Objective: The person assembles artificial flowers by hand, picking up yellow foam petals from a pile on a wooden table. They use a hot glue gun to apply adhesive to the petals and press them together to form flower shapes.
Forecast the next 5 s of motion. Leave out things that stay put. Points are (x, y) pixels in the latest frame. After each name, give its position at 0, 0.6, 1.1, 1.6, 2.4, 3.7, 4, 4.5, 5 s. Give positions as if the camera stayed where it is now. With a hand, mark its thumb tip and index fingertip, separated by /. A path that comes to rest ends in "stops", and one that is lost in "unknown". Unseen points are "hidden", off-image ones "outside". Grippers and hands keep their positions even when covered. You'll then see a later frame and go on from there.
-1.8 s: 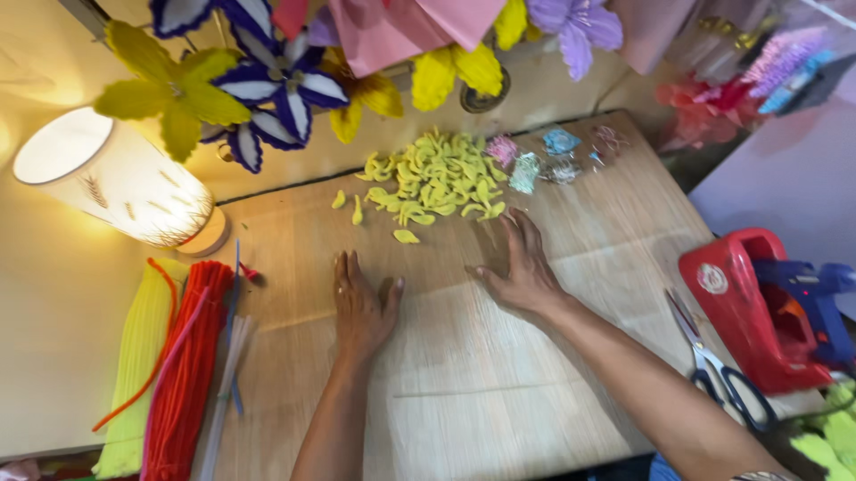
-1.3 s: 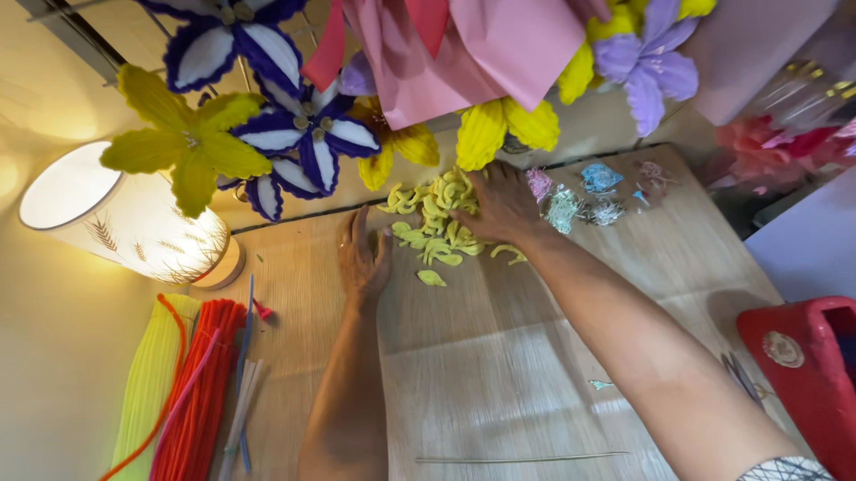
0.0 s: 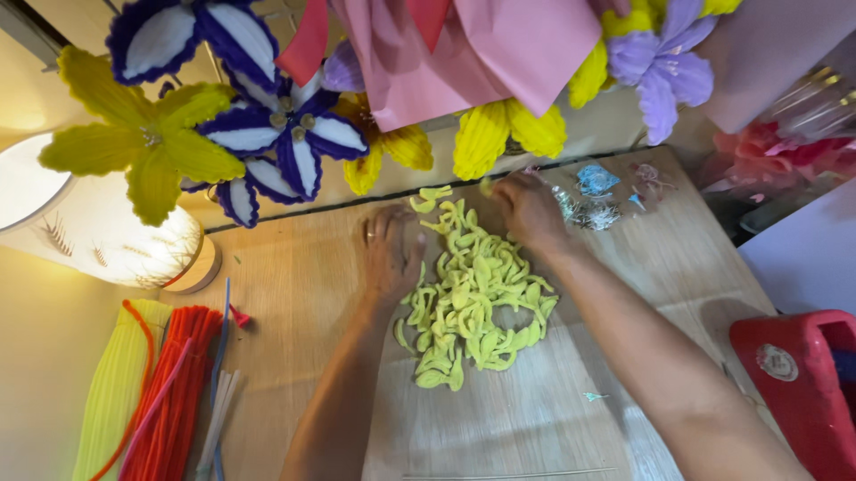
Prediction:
pile of yellow petals: (475, 297) (476, 364) (485, 374) (485, 374) (488, 381) (513, 386) (497, 393) (511, 419) (511, 419)
thin wooden skewer: (508, 474) (508, 474) (508, 474) (508, 474) (508, 474) (508, 474) outside outside (281, 421)
small pale green stamen sprig: (595, 397) (595, 397) (595, 397) (595, 397) (595, 397) (634, 214) stops
left hand: (422, 238)/(415, 216) (454, 281)/(447, 258) (449, 239)/(439, 210) (460, 248)/(468, 242) (564, 345)/(570, 331) (558, 446)/(558, 415) outside/(420, 386) outside (279, 426)/(275, 424)
right hand: (495, 196)/(492, 193) (488, 312)/(478, 305) (482, 216)/(474, 209) (523, 268)/(519, 254) (577, 344)/(571, 326) (640, 223)/(635, 220) (637, 261)/(629, 259) outside (575, 427)/(576, 365)

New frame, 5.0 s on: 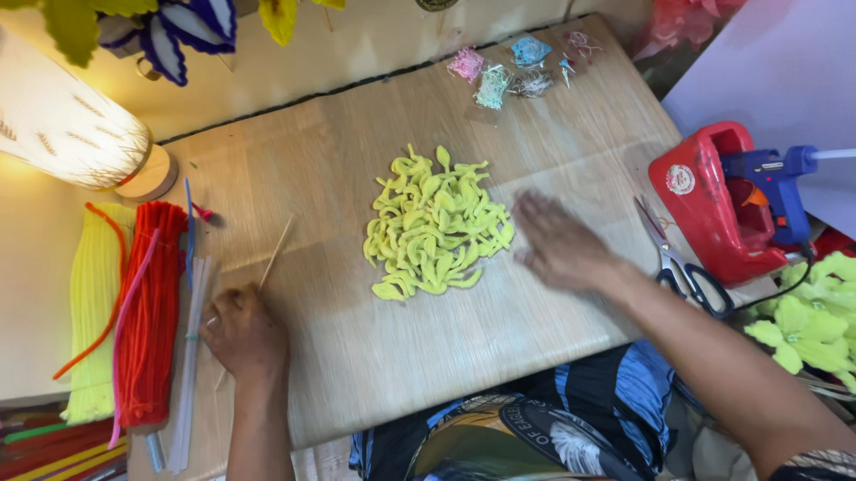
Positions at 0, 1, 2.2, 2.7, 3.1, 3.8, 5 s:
pile of yellow petals: (435, 224) (435, 224) (435, 224) (435, 224) (435, 224) (435, 224) (439, 155)
left hand: (254, 293)/(251, 295) (381, 237)/(339, 207) (417, 264)/(433, 226) (333, 306)/(338, 279) (546, 403)/(539, 337) (479, 381)/(455, 322) (444, 244)/(417, 186)
right hand: (511, 256)/(513, 211) (488, 368)/(495, 294) (400, 469)/(361, 426) (385, 440)/(388, 346) (478, 379)/(455, 384) (539, 249)/(560, 215) (488, 213)/(496, 171)

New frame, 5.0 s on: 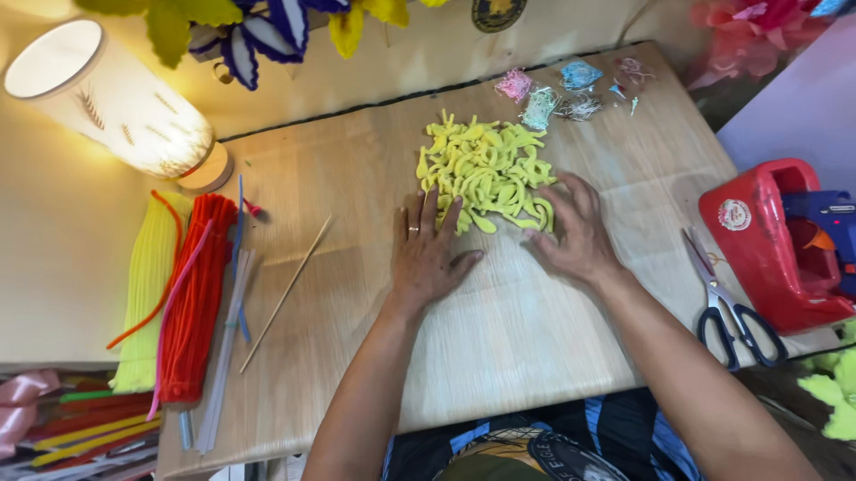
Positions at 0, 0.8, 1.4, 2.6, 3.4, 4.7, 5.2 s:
single yellow petal: hidden (532, 245) (533, 278) (515, 267) (530, 275) (487, 232) (496, 239)
blue hot glue gun: (827, 224) (827, 224) (827, 224) (827, 224) (827, 224) (827, 224) outside
left hand: (480, 258)/(459, 199) (533, 271)/(521, 243) (538, 290)/(525, 326) (521, 281)/(533, 284) (535, 288)/(536, 276) (493, 241)/(488, 240) (498, 254)/(498, 248)
right hand: (527, 232)/(540, 190) (536, 245)/(534, 239) (543, 246)/(542, 261) (541, 276)/(531, 262) (526, 258)/(523, 265) (611, 280)/(609, 290) outside

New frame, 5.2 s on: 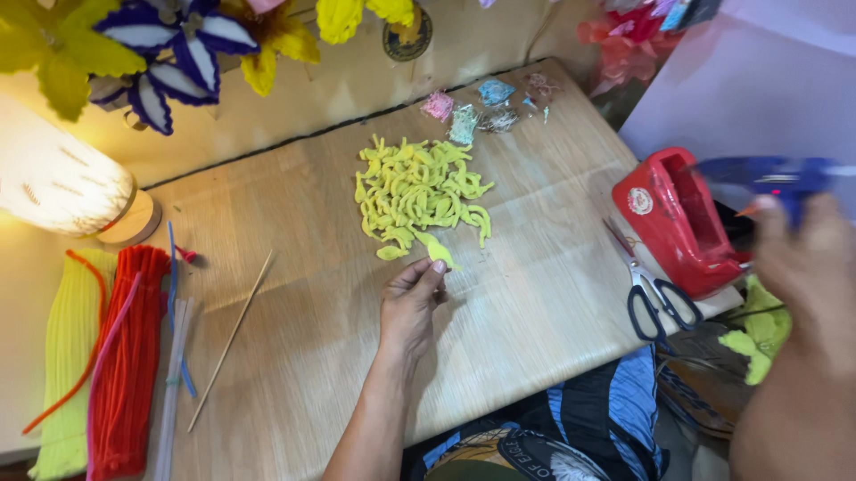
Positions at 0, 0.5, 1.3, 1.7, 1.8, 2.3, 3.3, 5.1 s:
single yellow petal: (437, 251) (464, 255) (466, 256) (474, 287) (499, 290) (380, 269) hidden (389, 296)
blue hot glue gun: (773, 180) (585, 280) (562, 278) (585, 274) (580, 282) (612, 268) (568, 285) (579, 247)
left hand: (441, 265)/(441, 260) (462, 265)/(466, 260) (462, 266)/(468, 263) (466, 296)/(469, 295) (488, 300)/(489, 298) (382, 286)/(381, 281) (445, 302)/(443, 289) unknown
right hand: (767, 199)/(786, 199) (589, 290)/(553, 301) (559, 287)/(540, 308) (572, 283)/(570, 310) (576, 295)/(581, 319) (606, 287)/(589, 285) (567, 298)/(549, 307) (576, 259)/(560, 266)

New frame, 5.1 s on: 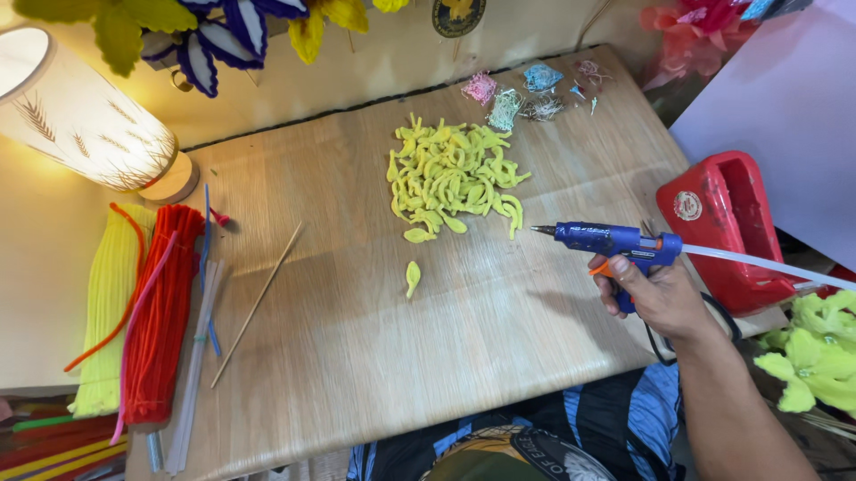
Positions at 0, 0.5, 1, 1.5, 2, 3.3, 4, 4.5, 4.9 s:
single yellow petal: (412, 277) (412, 277) (412, 277) (415, 272) (440, 275) (501, 254) (533, 271) (534, 282) (536, 290)
blue hot glue gun: (618, 246) (666, 240) (709, 229) (622, 266) (601, 263) (602, 251) (593, 247) (594, 250) (586, 252)
right hand: (613, 259)/(594, 264) (657, 251)/(633, 258) (699, 241)/(671, 244) (614, 276)/(597, 282) (592, 274)/(574, 279) (567, 272)/(565, 265) (540, 284)/(556, 259) (543, 288)/(558, 264) (543, 294)/(557, 269)

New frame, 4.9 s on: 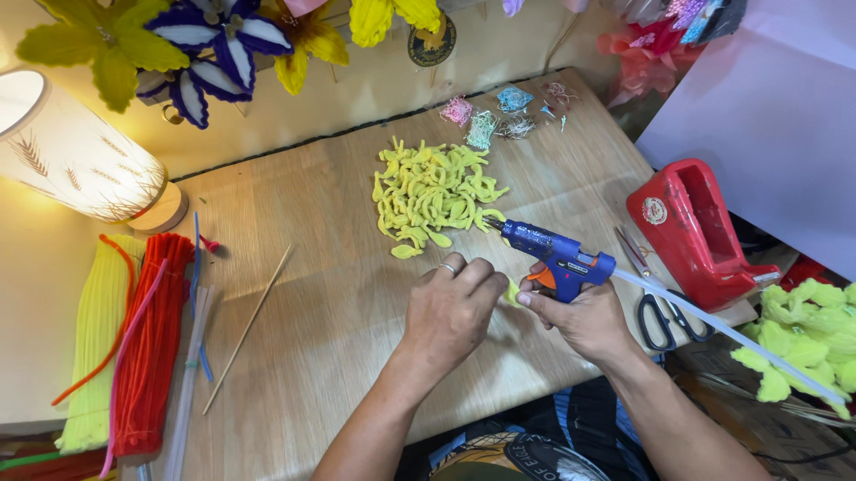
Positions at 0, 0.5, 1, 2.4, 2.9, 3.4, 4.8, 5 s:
single yellow petal: (512, 293) (534, 264) (522, 283) (516, 280) (538, 253) (530, 257) (449, 256) (453, 256)
blue hot glue gun: (559, 257) (589, 227) (572, 239) (564, 243) (592, 219) (582, 220) (558, 279) (557, 278)
left hand: (497, 285)/(501, 289) (246, 406)/(247, 401) (515, 303)/(515, 295) (493, 291)/(498, 289) unknown
right hand: (523, 299)/(534, 274) (546, 267)/(561, 249) (531, 285)/(542, 259) (525, 288)/(536, 262) (551, 260)/(564, 243) (541, 265)/(553, 237) (560, 286)/(535, 302) (557, 285)/(534, 307)

